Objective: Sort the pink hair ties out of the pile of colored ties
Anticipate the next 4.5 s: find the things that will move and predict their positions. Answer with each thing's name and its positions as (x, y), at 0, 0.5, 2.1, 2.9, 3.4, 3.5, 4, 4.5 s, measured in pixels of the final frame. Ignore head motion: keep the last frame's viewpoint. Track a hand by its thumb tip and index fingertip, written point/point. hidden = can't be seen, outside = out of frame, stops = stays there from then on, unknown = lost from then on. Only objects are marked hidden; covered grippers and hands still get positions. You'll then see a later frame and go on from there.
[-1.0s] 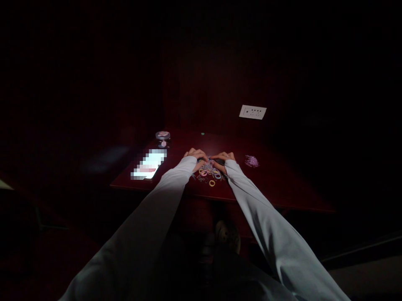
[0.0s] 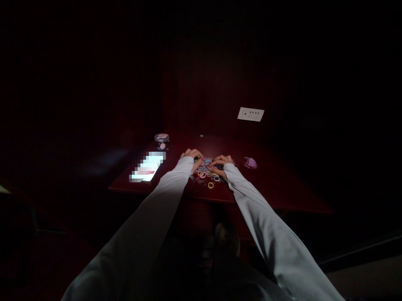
left hand: (199, 160)/(203, 161) (199, 160)/(203, 161) (201, 163)/(205, 164) (201, 161)/(204, 163) (205, 166)/(208, 166) (205, 166)/(208, 166) (204, 165)/(207, 167) (205, 163)/(207, 162)
right hand: (207, 167)/(208, 168) (206, 167)/(208, 169) (241, 151)/(239, 151) (234, 153)/(231, 151) (213, 167)/(212, 164) (213, 168)/(211, 165) (212, 168)/(211, 168) (211, 163)/(212, 165)

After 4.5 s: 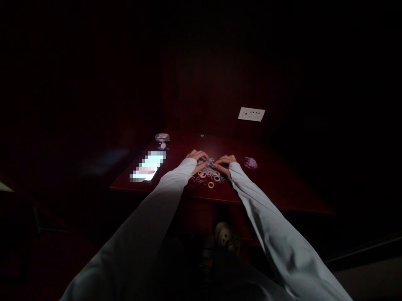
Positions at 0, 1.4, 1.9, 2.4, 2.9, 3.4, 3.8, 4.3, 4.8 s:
small pink hair tie: hidden (211, 165) (212, 165) (231, 152) hidden hidden hidden hidden hidden
left hand: (206, 162)/(208, 161) (208, 161)/(207, 162) (208, 161)/(207, 162) (205, 161)/(205, 162) (204, 160)/(205, 162) (202, 158)/(204, 159) (203, 158)/(205, 158) (207, 161)/(206, 163) (210, 162)/(201, 169)
right hand: (211, 163)/(213, 165) (208, 165)/(209, 168) (207, 166)/(210, 170) (232, 153)/(232, 156) (235, 152)/(235, 160) (218, 161)/(217, 166) (208, 172)/(209, 167) (209, 165)/(209, 167) (212, 166)/(209, 162)

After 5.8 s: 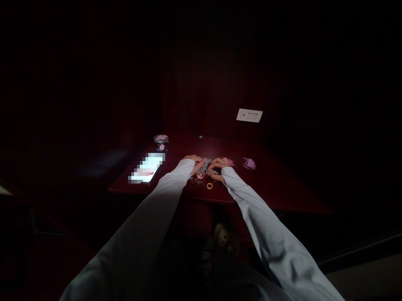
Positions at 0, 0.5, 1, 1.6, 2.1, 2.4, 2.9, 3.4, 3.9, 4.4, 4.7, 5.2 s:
small pink hair tie: hidden (210, 166) (212, 161) (222, 156) hidden hidden hidden hidden hidden hidden hidden hidden
left hand: (205, 159)/(202, 167) (207, 166)/(203, 170) (207, 165)/(204, 169) (206, 166)/(204, 167) (195, 157)/(197, 160) (191, 157)/(195, 157) (189, 158)/(195, 158) (193, 157)/(196, 159) (198, 157)/(200, 160) (203, 158)/(203, 163) stops
right hand: (205, 172)/(205, 172) (210, 167)/(209, 166) (212, 163)/(210, 162) (222, 155)/(222, 160) (234, 154)/(233, 158) (209, 166)/(207, 159) (195, 170)/(195, 168) (194, 169)/(196, 169) (202, 159)/(203, 161) (206, 153)/(207, 158) stops

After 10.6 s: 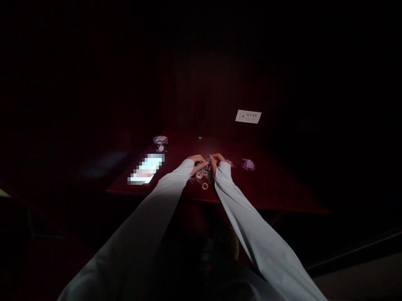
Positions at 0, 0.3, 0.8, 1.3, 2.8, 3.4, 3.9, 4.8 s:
small pink hair tie: (210, 157) (212, 155) (228, 159) hidden hidden hidden hidden hidden
small purple hair tie: hidden (205, 160) (205, 159) (206, 158) (247, 159) hidden hidden hidden
right hand: (208, 153)/(209, 160) (210, 152)/(211, 159) (230, 156)/(230, 161) unknown

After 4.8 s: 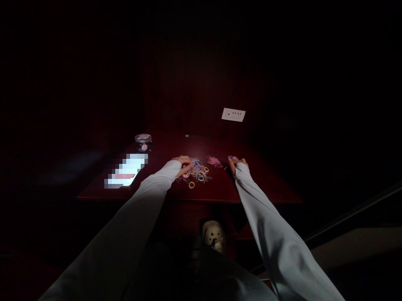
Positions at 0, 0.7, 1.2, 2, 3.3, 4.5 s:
left hand: (193, 165)/(192, 170) (190, 158)/(189, 165) (175, 148)/(179, 154) (168, 155)/(177, 154) (178, 165)/(181, 165) (178, 159)/(179, 162)
right hand: (228, 156)/(225, 166) (221, 158)/(219, 168) (195, 155)/(192, 159) (180, 168)/(175, 165) (184, 161)/(185, 165) (180, 162)/(181, 159)

